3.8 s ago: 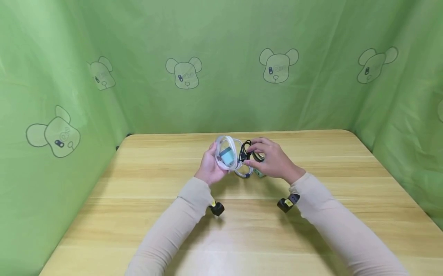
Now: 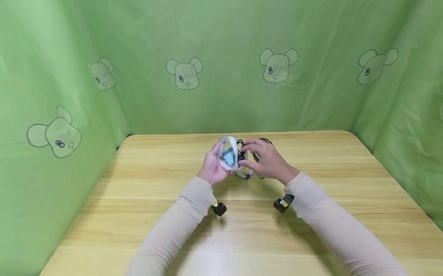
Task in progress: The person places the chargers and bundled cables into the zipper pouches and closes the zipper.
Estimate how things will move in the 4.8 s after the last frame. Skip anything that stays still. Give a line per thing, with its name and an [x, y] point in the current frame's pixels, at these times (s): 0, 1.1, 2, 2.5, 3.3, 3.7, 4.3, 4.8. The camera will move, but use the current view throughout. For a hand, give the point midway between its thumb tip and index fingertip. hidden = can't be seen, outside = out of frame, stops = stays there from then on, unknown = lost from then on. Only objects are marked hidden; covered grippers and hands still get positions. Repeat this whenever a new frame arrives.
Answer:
coiled black cable: [240, 152] [239, 151] [238, 152] [236, 151] [235, 151] [233, 151] [232, 150] [231, 148]

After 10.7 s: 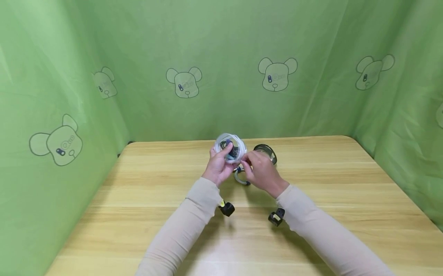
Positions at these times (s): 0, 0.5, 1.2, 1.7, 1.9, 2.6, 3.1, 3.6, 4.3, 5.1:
right hand: [253, 161] [255, 161] [256, 159] [258, 158] [259, 157] [263, 154] [262, 155] [257, 158] stops

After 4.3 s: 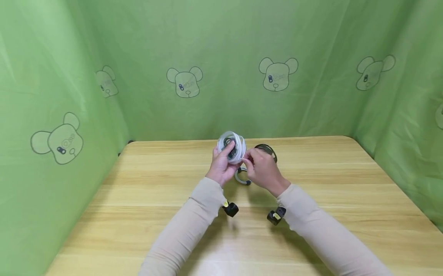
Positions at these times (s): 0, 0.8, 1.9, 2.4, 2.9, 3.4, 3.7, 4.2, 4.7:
left hand: [239, 141] [240, 142] [241, 144] [241, 145] [241, 145] [242, 146] [243, 146] [244, 147] [240, 150]
right hand: [256, 159] [257, 157] [260, 157] [261, 156] [262, 155] [263, 154] stops

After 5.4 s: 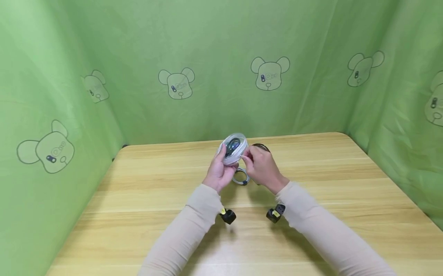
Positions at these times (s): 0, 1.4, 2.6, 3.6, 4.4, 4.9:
coiled black cable: [233, 146] [231, 148] [231, 149] [232, 148] [225, 150] [225, 151]

